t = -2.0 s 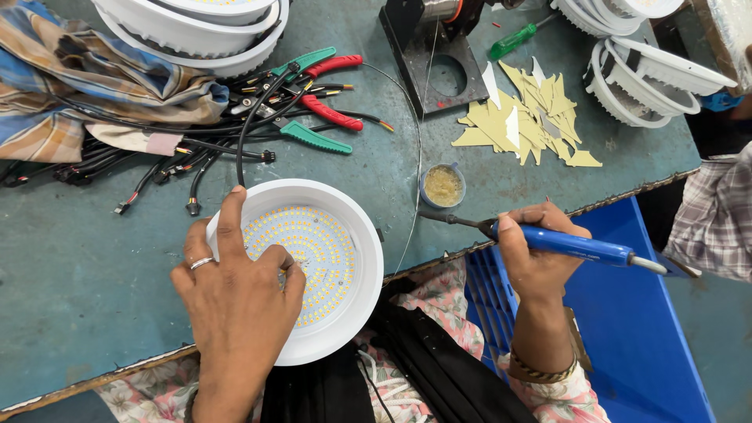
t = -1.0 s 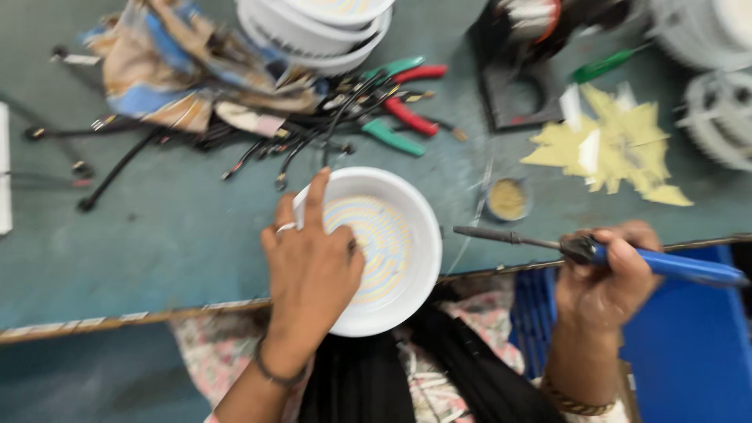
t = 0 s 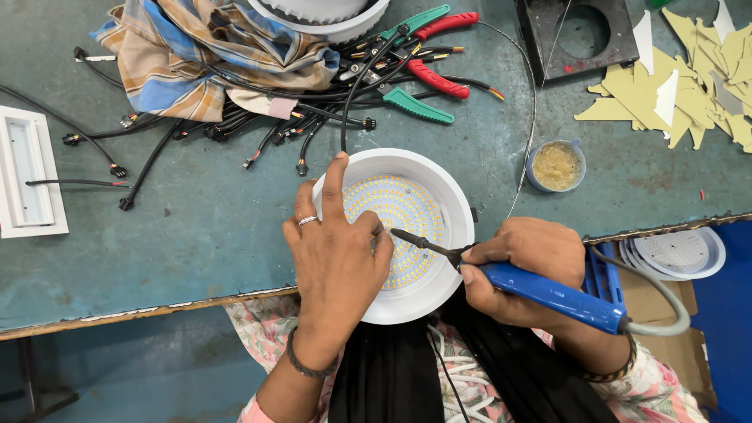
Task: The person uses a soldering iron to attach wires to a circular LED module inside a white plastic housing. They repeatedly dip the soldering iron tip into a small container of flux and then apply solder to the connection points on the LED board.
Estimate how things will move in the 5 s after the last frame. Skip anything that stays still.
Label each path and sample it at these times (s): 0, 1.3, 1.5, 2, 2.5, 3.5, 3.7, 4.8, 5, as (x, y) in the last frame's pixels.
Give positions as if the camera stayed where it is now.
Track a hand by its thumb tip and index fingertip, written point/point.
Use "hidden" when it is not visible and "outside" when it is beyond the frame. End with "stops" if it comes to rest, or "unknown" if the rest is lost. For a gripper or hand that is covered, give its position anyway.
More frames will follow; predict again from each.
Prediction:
blue soldering iron: (499, 275) (491, 284) (485, 281) (493, 274) (493, 284) (477, 233) (460, 213) (461, 166) (460, 168)
round white LED housing with cable: (392, 235) (393, 237) (390, 237) (389, 235) (389, 236) (385, 230) (388, 225) (380, 200) (379, 201)
left hand: (381, 237)/(371, 234) (387, 239)/(373, 237) (384, 237)/(370, 234) (382, 237)/(369, 230) (382, 235)/(368, 230) (372, 229)/(361, 220) (375, 241)/(361, 222) (368, 221)/(362, 215) (363, 223)/(361, 216)
right hand: (463, 265)/(478, 256) (453, 272)/(471, 264) (451, 270)/(465, 263) (455, 266)/(468, 256) (453, 271)/(467, 264) (460, 260)/(468, 220) (441, 238)/(452, 204) (441, 183)/(446, 150) (443, 186)/(445, 153)

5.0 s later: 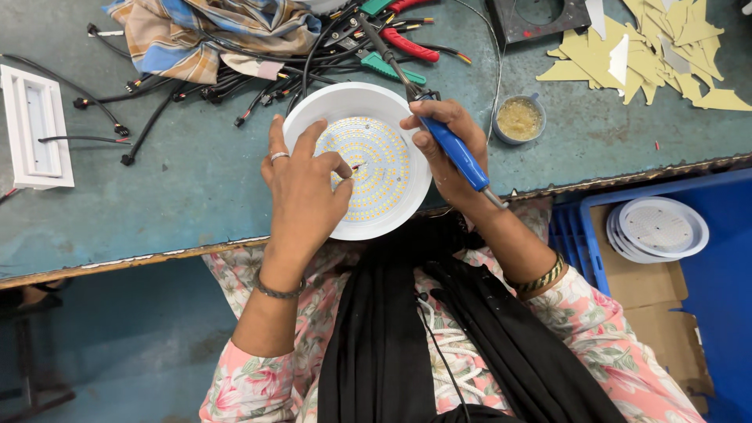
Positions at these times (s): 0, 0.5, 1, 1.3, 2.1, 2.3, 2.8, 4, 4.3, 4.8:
blue soldering iron: (429, 120) (434, 125) (432, 125) (430, 126) (455, 112) (461, 110) (462, 127) (461, 140) (464, 142) (409, 149)
round white LED housing with cable: (358, 161) (354, 163) (354, 163) (354, 162) (357, 162) (357, 162) (361, 169) (360, 174) (364, 175) (367, 170)
left hand: (345, 185)/(343, 178) (397, 263)/(403, 260) (394, 235)/(398, 226) (420, 221)/(425, 206) (408, 277)/(423, 263) (390, 260)/(384, 251) (344, 181)/(346, 180) (352, 188)/(358, 186) (357, 188)/(363, 186) (360, 190)/(370, 184)
right hand: (414, 136)/(416, 108) (417, 143)/(422, 114) (416, 140)/(421, 111) (414, 138)/(419, 109) (439, 122)/(447, 89) (446, 123)/(456, 94) (451, 148)/(460, 117) (448, 161)/(455, 128) (453, 161)/(458, 131) (401, 183)/(397, 157)

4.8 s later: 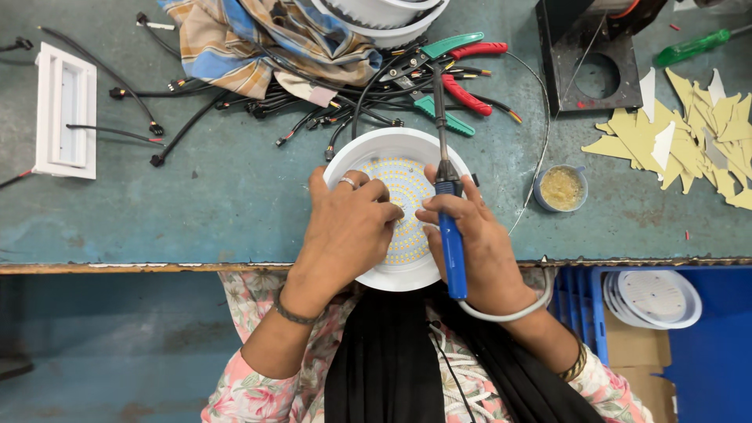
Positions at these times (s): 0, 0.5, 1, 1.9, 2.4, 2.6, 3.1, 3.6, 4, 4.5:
blue soldering iron: (448, 197) (438, 191) (446, 189) (609, 195) (576, 202) (499, 184) (487, 178) (482, 178) (483, 181) (480, 188)
small round flux container: (560, 188) (560, 188) (560, 188) (556, 192) (499, 211) (453, 208) (445, 200) (441, 198) (441, 201) (438, 206)
left hand: (385, 223)/(396, 218) (397, 211)/(404, 206) (396, 212)/(406, 202) (394, 217)/(390, 211) (403, 215)/(399, 208) (403, 209)/(401, 208) stops
right hand: (431, 228)/(437, 206) (428, 225)/(426, 190) (432, 224)/(434, 189) (528, 221)/(597, 187) (484, 245)/(552, 207) (448, 237)/(478, 192) (442, 228)/(469, 183) (440, 226)/(461, 184) (440, 227)/(460, 189) (439, 234)/(458, 192)

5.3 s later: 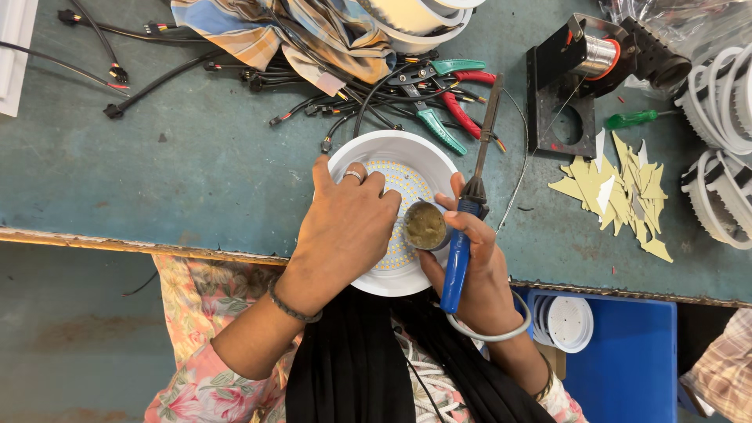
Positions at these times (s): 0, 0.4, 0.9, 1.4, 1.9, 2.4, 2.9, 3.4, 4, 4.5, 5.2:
blue soldering iron: (468, 214) (515, 221) (609, 248) (600, 251) (601, 259) (572, 300) (565, 280) (576, 287) (584, 283) (612, 272) (552, 262)
round white LED housing with cable: (394, 213) (386, 213) (374, 216) (370, 217) (366, 218) (355, 218) (358, 218) (362, 217) (364, 217) (371, 216) (382, 215)
small round flux container: (425, 226) (460, 225) (555, 228) (557, 230) (565, 228) stops
left hand: (380, 214)/(380, 211) (381, 212)/(379, 210) (370, 215)/(362, 218) (369, 217)/(357, 216) (368, 219)/(353, 215) (364, 220)/(346, 218) (366, 218)/(348, 218) (368, 217)/(352, 217) (369, 213)/(353, 215) (374, 211)/(361, 209) (375, 210)/(367, 209)
right hand: (417, 251)/(452, 218) (442, 251)/(500, 217) (515, 248)/(592, 248) (523, 241)/(589, 245) (560, 250)/(591, 251) (576, 291)/(575, 289) (561, 267)/(560, 268) (575, 271)/(573, 275) (583, 267)/(582, 272) (634, 264)/(616, 264) (549, 250)/(544, 252)

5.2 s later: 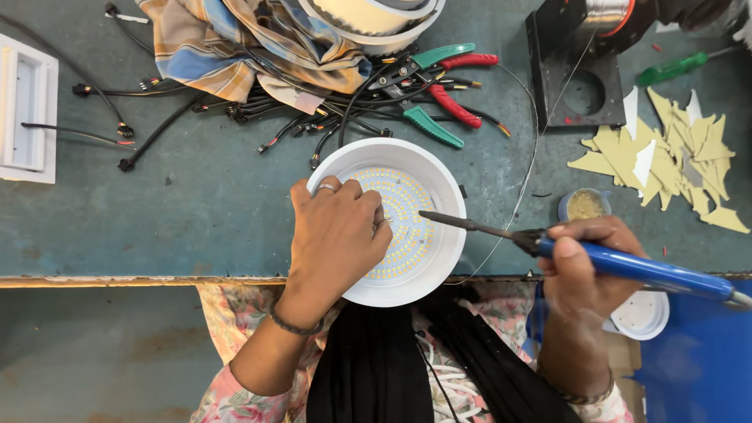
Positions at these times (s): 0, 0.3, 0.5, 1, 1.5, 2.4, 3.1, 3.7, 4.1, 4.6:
blue soldering iron: (576, 250) (530, 254) (518, 253) (503, 246) (522, 242) (507, 222) (509, 218) (528, 220) (514, 217) (520, 216)
right hand: (569, 237)/(566, 240) (511, 241)/(523, 244) (499, 244)/(505, 244) (484, 237)/(495, 243) (500, 232)/(506, 233) (482, 214)/(486, 215) (483, 211)/(486, 211) (502, 210)/(504, 210) (487, 209)/(489, 209) (495, 208)/(495, 207)

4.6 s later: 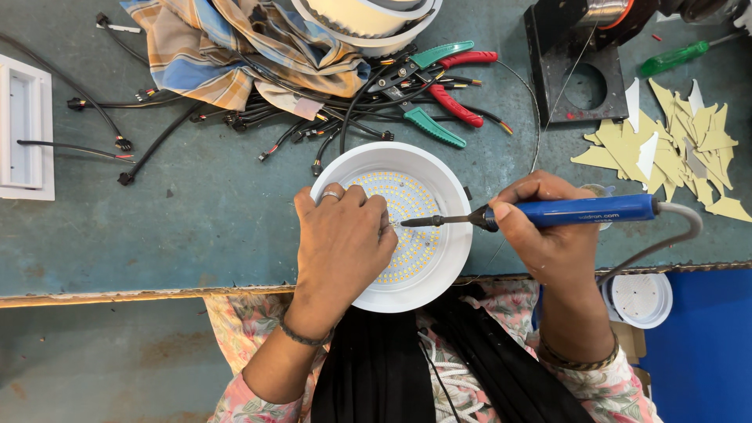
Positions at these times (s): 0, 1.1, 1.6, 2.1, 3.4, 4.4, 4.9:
blue soldering iron: (526, 214) (534, 210) (512, 213) (520, 212) (532, 216) (445, 217) (443, 214)
left hand: (384, 224)/(375, 222) (383, 223)/(374, 223) (383, 222)/(373, 222) (382, 223)/(373, 221) (384, 224)/(374, 220) (347, 229)/(352, 219) (368, 236)/(372, 232)
right hand: (500, 207)/(501, 206) (507, 201)/(509, 200) (485, 206)/(487, 204) (495, 206)/(496, 205) (506, 209)/(505, 206) (425, 234)/(440, 203) (423, 231)/(437, 202)

